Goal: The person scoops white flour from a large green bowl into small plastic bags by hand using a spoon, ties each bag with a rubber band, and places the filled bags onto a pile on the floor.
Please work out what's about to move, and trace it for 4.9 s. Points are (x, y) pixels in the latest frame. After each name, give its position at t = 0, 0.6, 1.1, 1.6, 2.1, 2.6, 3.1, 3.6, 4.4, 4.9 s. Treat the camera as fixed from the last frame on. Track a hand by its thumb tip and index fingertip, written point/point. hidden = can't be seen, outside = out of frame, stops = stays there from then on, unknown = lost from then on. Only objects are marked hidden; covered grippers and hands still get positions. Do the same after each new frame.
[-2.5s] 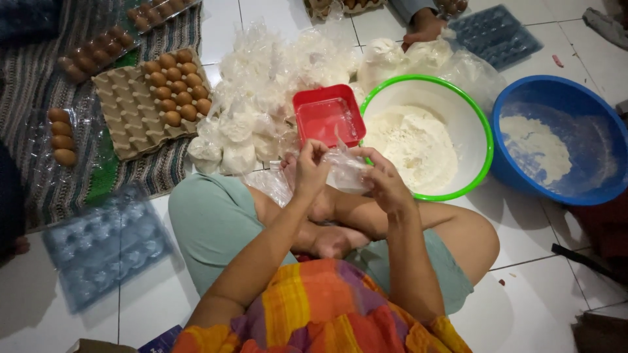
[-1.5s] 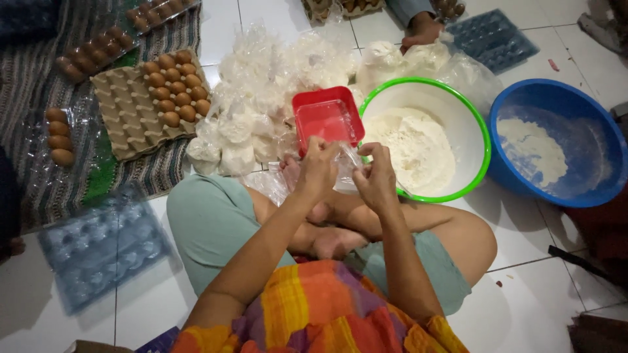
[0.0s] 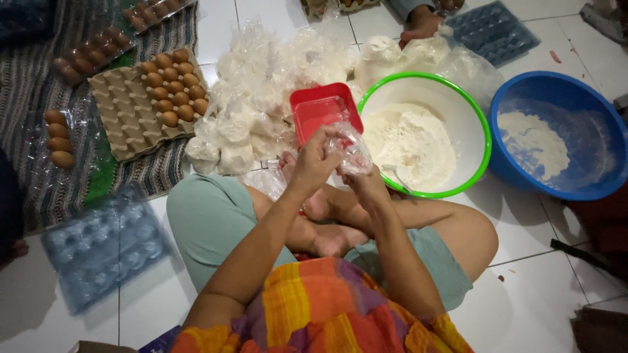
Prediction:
small clear plastic bag: (350, 151) (349, 148) (349, 155) (359, 164) (362, 152) (362, 138) (357, 129) (344, 116) (332, 114) (334, 117)
metal spoon: (398, 177) hidden hidden hidden hidden hidden hidden hidden (405, 178) (392, 158)
left hand: (340, 156)/(347, 134) (332, 150)/(348, 130) (333, 153)/(352, 135) (338, 158)/(356, 135) (342, 149)/(362, 134) (347, 143)/(362, 123) (348, 131)/(358, 125) (328, 116)/(348, 96) (328, 127)/(328, 100) (326, 135)/(334, 110)
right hand: (347, 169)/(345, 164) (379, 151)/(376, 142) (372, 161)/(360, 144) (363, 140)/(355, 135) (357, 150)/(391, 114) (377, 144)/(380, 126) (377, 137)/(370, 118) (359, 123)/(347, 101) (405, 198)/(396, 183) (395, 144)/(392, 145)

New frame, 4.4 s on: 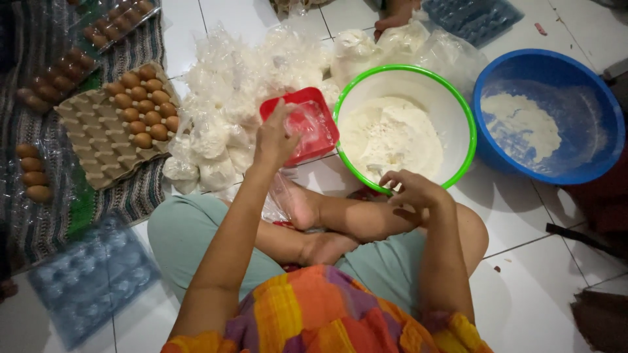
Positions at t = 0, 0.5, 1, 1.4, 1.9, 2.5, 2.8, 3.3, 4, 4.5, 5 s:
metal spoon: (389, 180) (375, 159) (396, 141) (393, 148) (382, 148) (379, 150) (384, 149) (401, 133) (322, 125) (316, 122) (376, 115)
left hand: (302, 138)/(297, 110) (300, 146)/(305, 120) (289, 141)/(304, 125) (294, 141)/(299, 121) (294, 144)/(298, 113) (292, 141)/(294, 113) (294, 141)/(296, 113) (300, 140)/(302, 115) (306, 139)/(307, 112) (287, 136)/(290, 118) (295, 139)/(297, 114)
right hand: (390, 202)/(381, 186) (376, 144)/(373, 145) (409, 131)/(401, 134) (416, 136)/(405, 140) (402, 138)/(391, 142) (405, 138)/(394, 142) (417, 138)/(405, 140) (452, 125)/(439, 128) (348, 113)/(337, 115) (333, 138)/(325, 137) (430, 121)/(413, 122)

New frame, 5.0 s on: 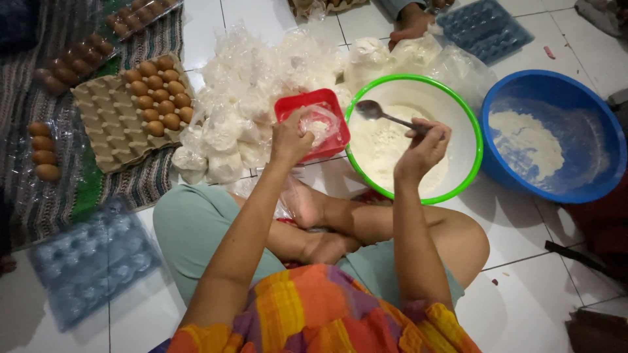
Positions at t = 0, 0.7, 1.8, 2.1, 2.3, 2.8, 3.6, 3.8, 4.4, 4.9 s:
metal spoon: (391, 118) (386, 146) (393, 145) (404, 134) (395, 124) (343, 125) (362, 114) (399, 121) (387, 138) (381, 143)
right hand: (443, 127)/(426, 127) (413, 146)/(402, 144) (427, 147)/(421, 146) (446, 140)/(438, 140) (447, 130)/(435, 130) (372, 122)/(359, 123) (411, 118)/(397, 119) (441, 128)/(430, 130) (407, 140)/(397, 138) (405, 141)/(393, 141)

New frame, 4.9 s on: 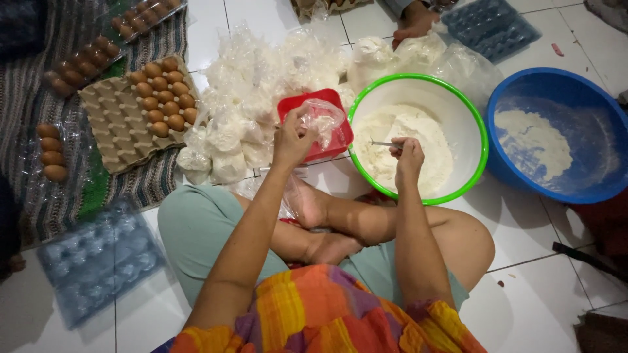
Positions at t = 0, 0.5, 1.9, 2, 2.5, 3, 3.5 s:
metal spoon: (385, 143) (386, 143) (376, 117) (362, 119) (340, 113) (359, 115) (422, 131)
left hand: (315, 130)/(306, 106) (317, 132)/(310, 109) (320, 132)/(323, 101) (321, 131)/(324, 101) (309, 121)/(308, 90) (317, 129)/(320, 100) (316, 130)/(324, 105)
right hand: (410, 141)/(397, 141) (415, 141)/(403, 140) (426, 118)/(409, 119) (411, 118)/(394, 119) (354, 126)/(347, 126) (393, 122)/(380, 123) (452, 135)/(439, 135)

